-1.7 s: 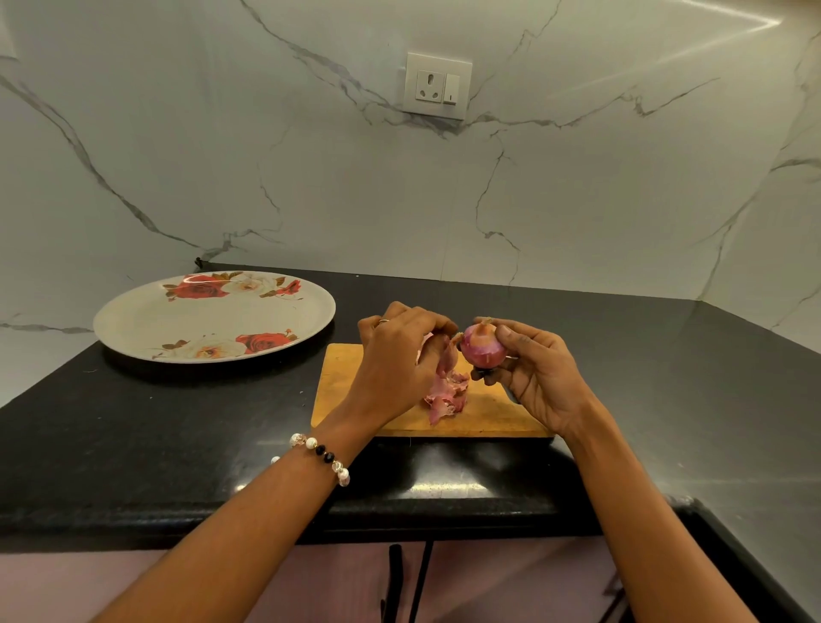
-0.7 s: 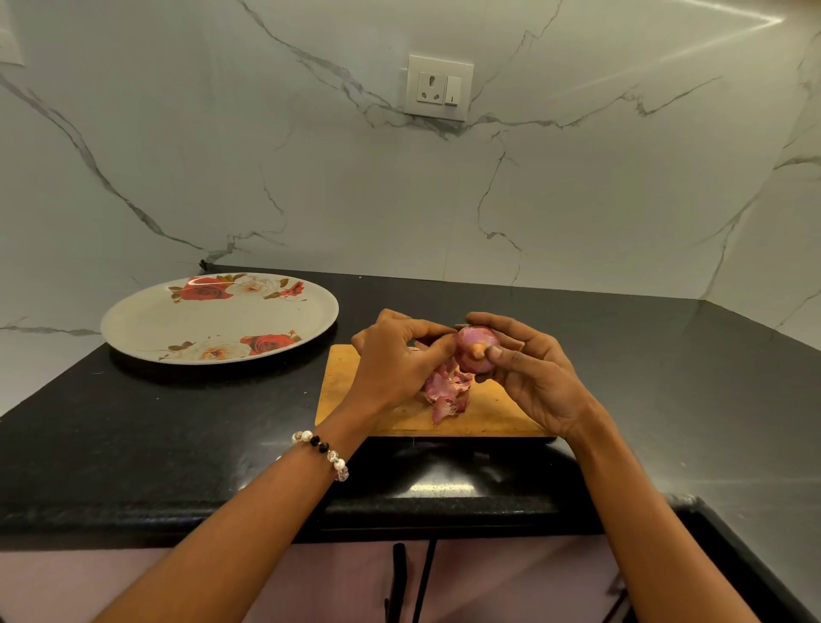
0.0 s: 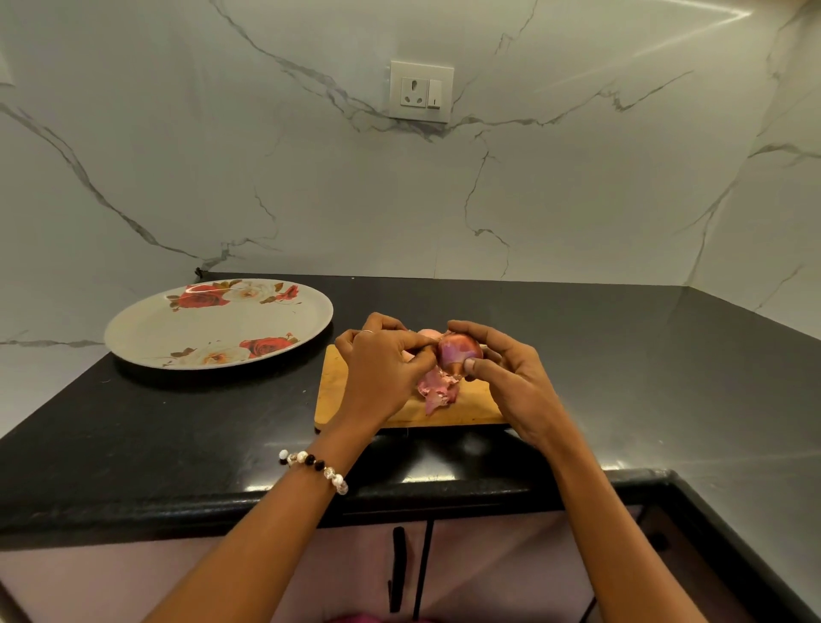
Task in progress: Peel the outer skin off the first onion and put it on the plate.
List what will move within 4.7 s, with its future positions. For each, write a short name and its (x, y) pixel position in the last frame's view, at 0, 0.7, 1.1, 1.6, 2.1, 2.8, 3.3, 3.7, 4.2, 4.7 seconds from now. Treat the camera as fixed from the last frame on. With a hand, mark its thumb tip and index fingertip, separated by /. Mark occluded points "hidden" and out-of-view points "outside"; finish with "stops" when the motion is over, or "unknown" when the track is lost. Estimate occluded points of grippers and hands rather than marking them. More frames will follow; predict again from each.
small red onion: (458, 352) (462, 369) (461, 371) (459, 372) (460, 375) (462, 370) (463, 372) (466, 370) (457, 368) (463, 365)
left hand: (430, 340)/(432, 332) (451, 372)/(448, 341) (445, 369)/(446, 339) (445, 368)/(447, 338) (444, 375)/(444, 342) (435, 363)/(441, 333) (443, 371)/(448, 343) (447, 364)/(451, 338) (440, 364)/(442, 338) (443, 362)/(448, 328)
right hand: (465, 364)/(451, 328) (456, 379)/(452, 338) (456, 378)/(453, 344) (450, 378)/(456, 351) (456, 378)/(451, 348) (456, 375)/(457, 346) (457, 379)/(458, 351) (458, 370)/(463, 345) (444, 397)/(452, 341) (446, 388)/(456, 336)

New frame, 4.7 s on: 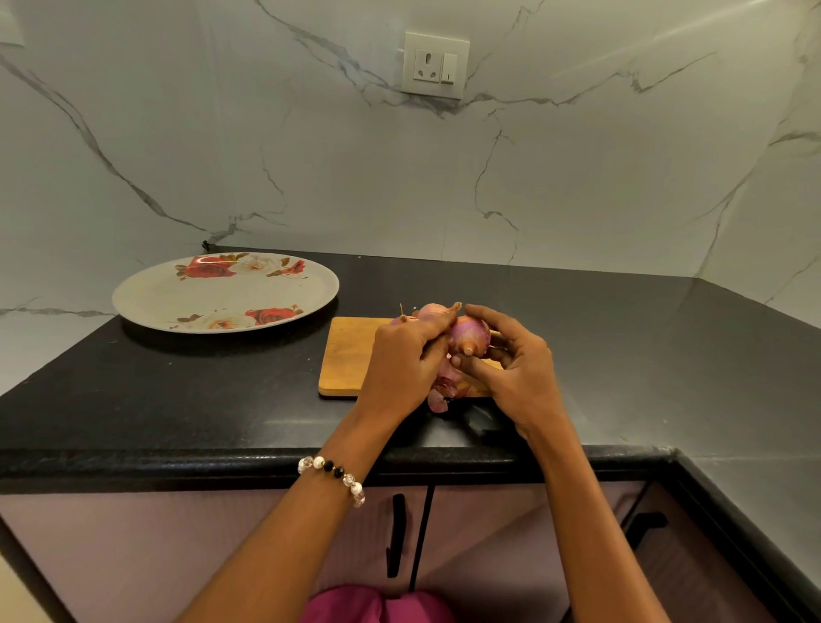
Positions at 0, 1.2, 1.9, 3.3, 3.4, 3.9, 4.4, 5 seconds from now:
left hand: (448, 333)/(455, 299) (440, 330)/(439, 308) (440, 335)/(437, 339) (429, 329)/(434, 317) (433, 328)/(439, 312) (439, 329)/(441, 308) (441, 331)/(443, 317) (438, 330)/(433, 333)

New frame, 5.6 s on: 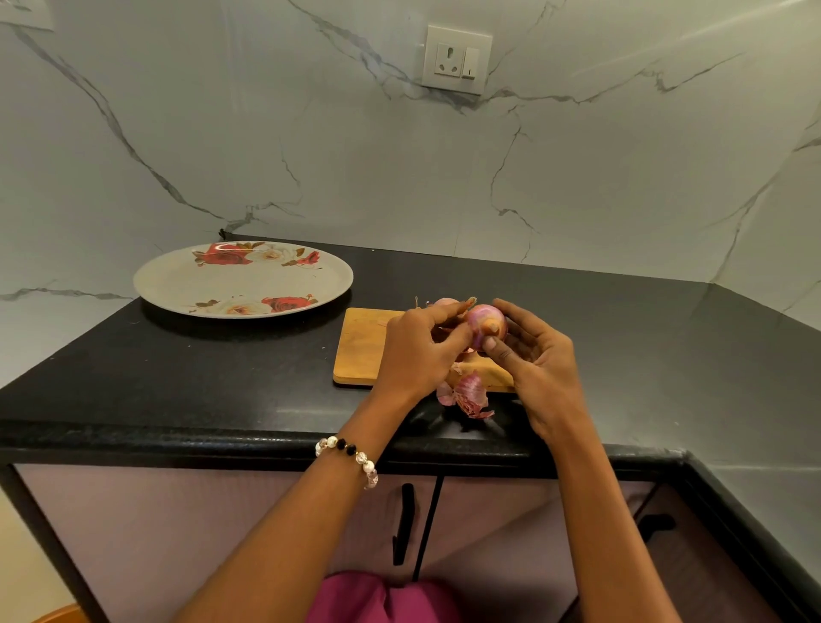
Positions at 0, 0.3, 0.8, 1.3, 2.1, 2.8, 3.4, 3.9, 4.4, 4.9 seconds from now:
small red onion: (485, 326) (482, 325) (481, 327) (480, 329) (483, 326) (516, 317) (486, 325) stops
left hand: (473, 320)/(468, 295) (455, 326)/(460, 299) (468, 334)/(466, 303) (465, 336)/(463, 302) (457, 328)/(460, 326) (455, 319)/(452, 323) (481, 326)/(470, 302) (460, 331)/(462, 305) (476, 321)/(477, 295) (472, 328)/(473, 317)
right hand: (481, 344)/(491, 303) (479, 345)/(490, 303) (480, 346)/(488, 305) (477, 347)/(485, 308) (476, 346)/(491, 305) (528, 318)/(521, 304) (498, 328)/(495, 305) (496, 335)/(492, 310) (510, 323)/(490, 306) (475, 355)/(487, 308)

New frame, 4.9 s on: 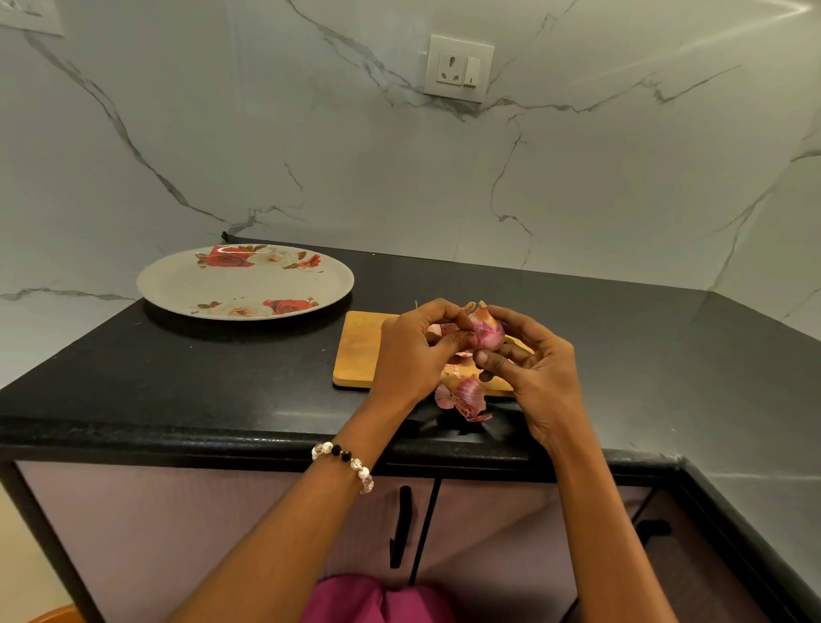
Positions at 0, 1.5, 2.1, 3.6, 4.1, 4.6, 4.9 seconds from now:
left hand: (470, 333)/(472, 322) (448, 341)/(462, 326) (463, 330)/(471, 312) (450, 339)/(463, 330) (446, 329)/(460, 315) (468, 338)/(465, 328) (467, 339)/(463, 327)

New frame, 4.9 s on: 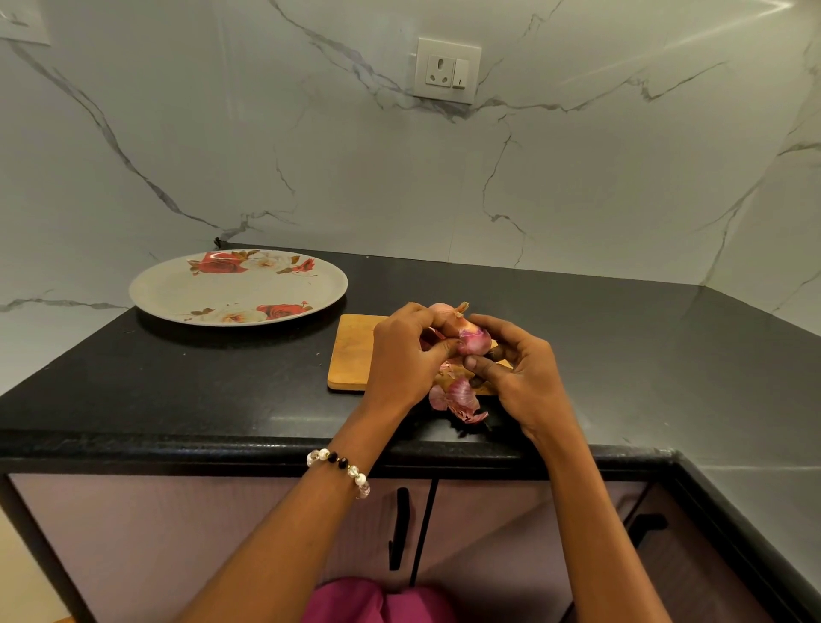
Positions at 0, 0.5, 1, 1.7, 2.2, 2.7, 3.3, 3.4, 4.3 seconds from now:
left hand: (460, 339)/(456, 328) (451, 338)/(450, 333) (450, 333)/(451, 327) (460, 343)/(458, 328) (460, 343)/(455, 331) (456, 341)/(451, 330) (445, 345)/(454, 332) (442, 347)/(455, 336) (455, 339)/(459, 327)

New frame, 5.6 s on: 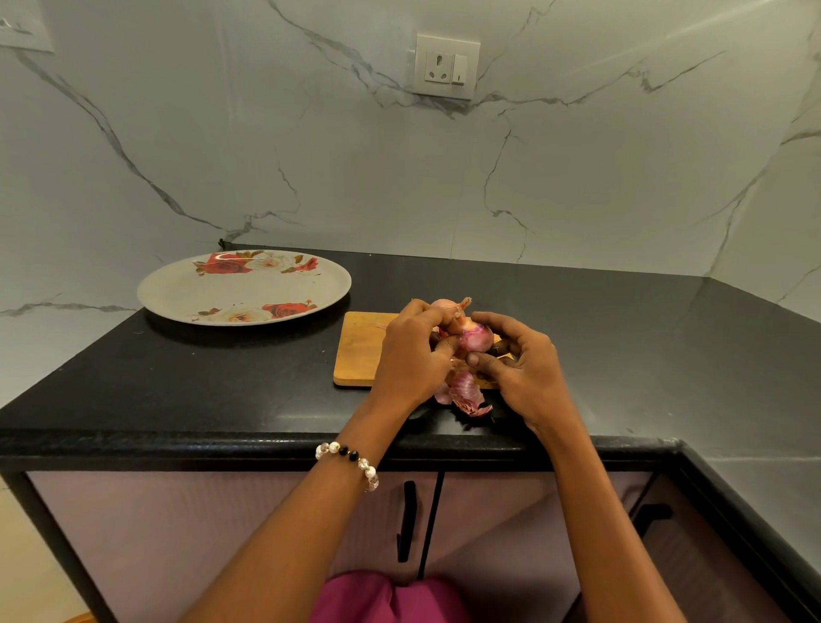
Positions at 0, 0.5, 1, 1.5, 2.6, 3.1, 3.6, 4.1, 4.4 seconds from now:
left hand: (453, 336)/(459, 325) (449, 347)/(463, 334) (454, 330)/(463, 318) (462, 332)/(463, 319) (456, 332)/(458, 327) (440, 323)/(435, 314) (466, 333)/(472, 315) (465, 329)/(465, 323) (457, 335)/(463, 325)

